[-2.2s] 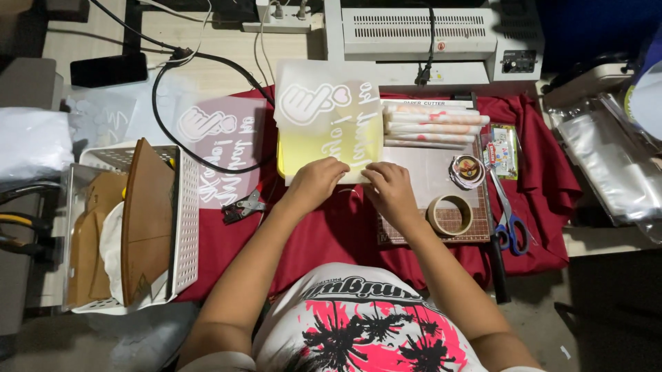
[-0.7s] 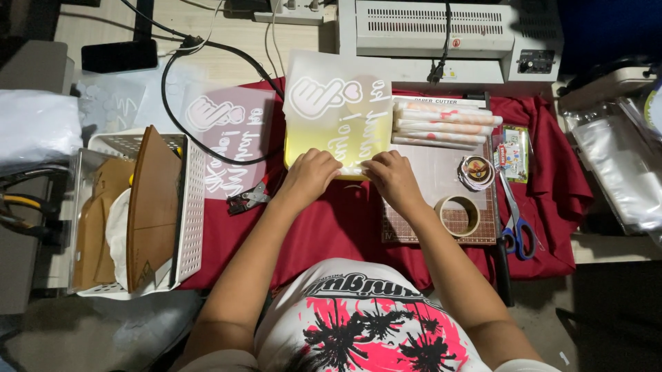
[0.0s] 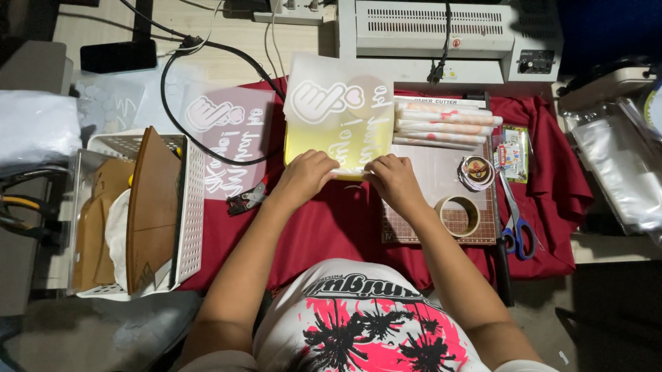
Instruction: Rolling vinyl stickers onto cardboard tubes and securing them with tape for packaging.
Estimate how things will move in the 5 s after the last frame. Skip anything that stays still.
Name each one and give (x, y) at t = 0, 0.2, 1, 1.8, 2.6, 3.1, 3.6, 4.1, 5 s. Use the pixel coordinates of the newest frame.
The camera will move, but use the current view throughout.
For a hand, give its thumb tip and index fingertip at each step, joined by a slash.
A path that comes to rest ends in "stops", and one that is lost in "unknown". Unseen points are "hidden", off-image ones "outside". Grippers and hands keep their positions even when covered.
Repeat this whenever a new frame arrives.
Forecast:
left hand: (334, 177)/(336, 165) (335, 175)/(336, 166) (330, 176)/(333, 165) (327, 177)/(329, 165) (322, 173)/(322, 163) (323, 169)/(322, 160) (320, 169)/(322, 162) (322, 176)/(323, 163) (320, 165)/(326, 154)
right hand: (366, 178)/(368, 170) (363, 181)/(365, 167) (368, 178)/(366, 167) (367, 179)/(368, 169) (370, 175)/(367, 165) (368, 175)/(366, 164) (367, 177)/(366, 165) (371, 175)/(368, 163) (377, 165)/(378, 155)

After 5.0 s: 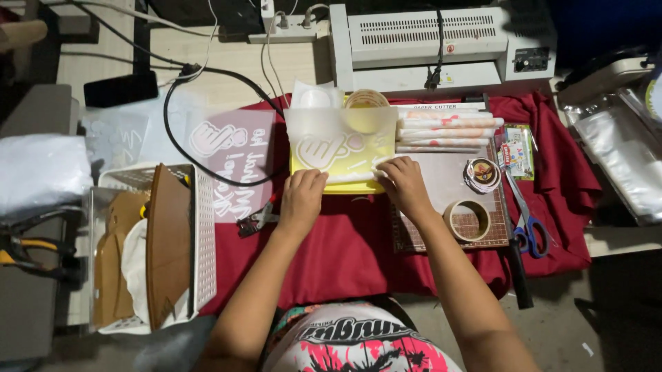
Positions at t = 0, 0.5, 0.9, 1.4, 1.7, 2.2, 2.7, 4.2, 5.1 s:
translucent printed vinyl sticker sheet: (341, 146) (341, 144) (342, 145) (338, 151) (339, 157) (340, 161) (342, 162) (345, 170) (345, 169)
right hand: (378, 179)/(378, 169) (373, 178)/(376, 168) (380, 176)/(384, 165) (380, 173)/(384, 165) (383, 178)/(386, 169) (384, 176)/(386, 165) (383, 174)/(383, 162) (382, 170)/(384, 157) (383, 167)/(384, 156)

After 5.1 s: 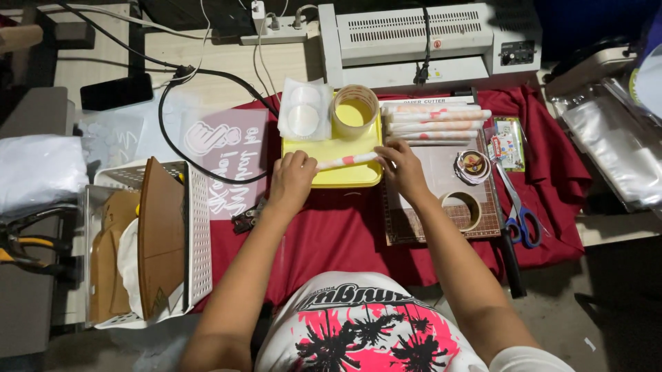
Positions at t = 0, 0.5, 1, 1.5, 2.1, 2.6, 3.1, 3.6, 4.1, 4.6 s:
translucent printed vinyl sticker sheet: (339, 162) (338, 155) (341, 152) (340, 150) (339, 153) (336, 166) (333, 171) (343, 166) (360, 153) (357, 147)
left hand: (317, 171)/(313, 167) (311, 167)/(312, 156) (314, 164)/(314, 161) (315, 161)/(315, 153) (330, 165)/(328, 144) (351, 151)/(351, 150) (341, 141)/(360, 144) (360, 134)/(360, 147) (360, 154)/(377, 157) (360, 151)/(370, 156)
right hand: (377, 159)/(377, 148) (374, 153)/(376, 142) (374, 148)/(376, 139) (374, 147)/(375, 138) (376, 131)/(374, 129) (361, 123)/(360, 127) (371, 115)/(364, 110) (370, 112)/(371, 105) (385, 91)/(382, 83) (372, 116)/(366, 119)

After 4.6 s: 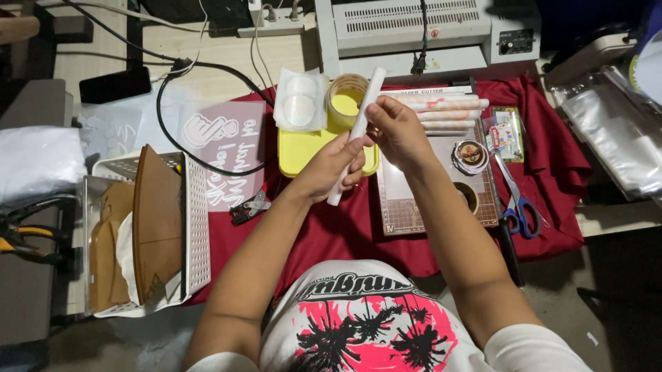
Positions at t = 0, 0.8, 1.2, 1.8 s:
translucent printed vinyl sticker sheet: (357, 136) (364, 134) (388, 153) (413, 171)
left hand: (360, 140)/(369, 145) (362, 141)/(368, 148) (389, 161)/(392, 167) (413, 175)/(415, 179)
right hand: (372, 105)/(366, 108) (371, 111)/(364, 104) (463, 127)/(466, 120) (482, 185)/(485, 183)

